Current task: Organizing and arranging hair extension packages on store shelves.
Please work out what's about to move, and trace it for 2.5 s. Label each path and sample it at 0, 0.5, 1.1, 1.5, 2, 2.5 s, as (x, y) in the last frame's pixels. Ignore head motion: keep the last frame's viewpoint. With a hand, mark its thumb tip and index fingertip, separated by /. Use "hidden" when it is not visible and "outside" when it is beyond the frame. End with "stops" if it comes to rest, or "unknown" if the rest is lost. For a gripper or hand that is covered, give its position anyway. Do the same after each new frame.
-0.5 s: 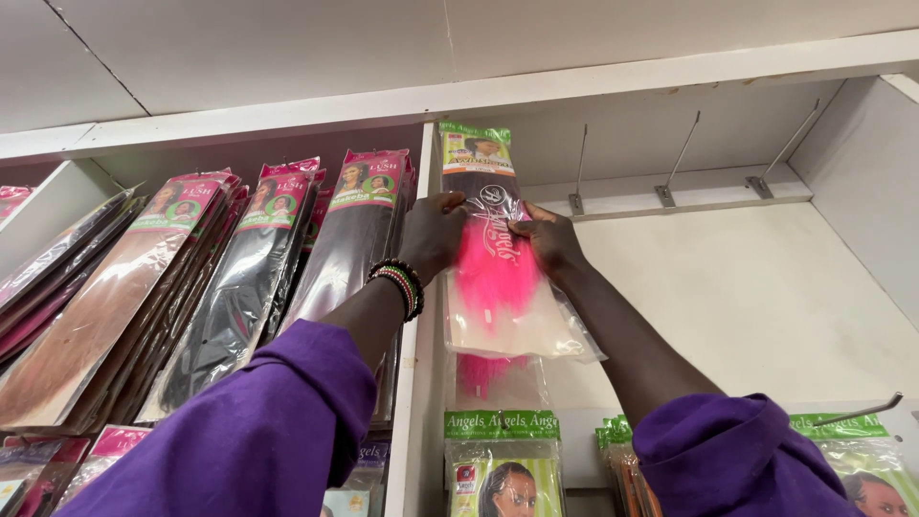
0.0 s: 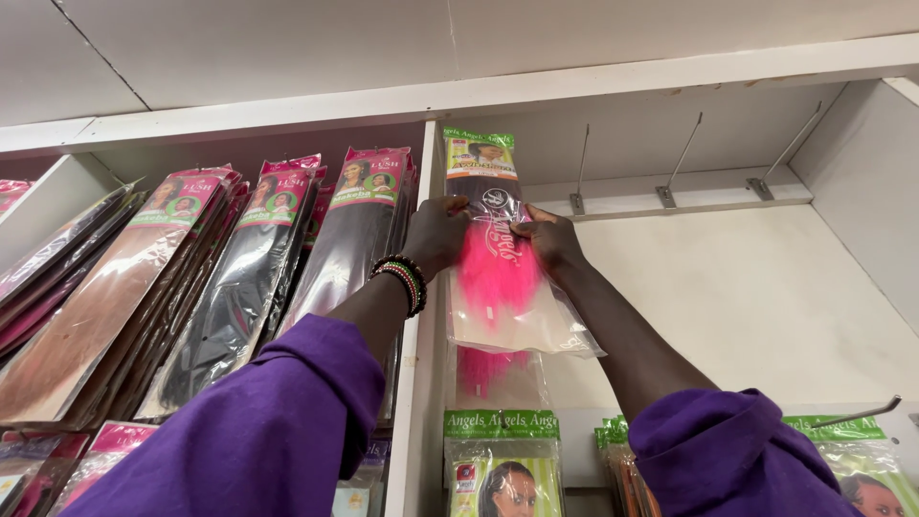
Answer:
left hand: (467, 214)/(463, 201) (469, 209)/(466, 201) (470, 205)/(466, 195) (467, 204)/(468, 199) (468, 201)/(472, 203) (469, 212)/(469, 228)

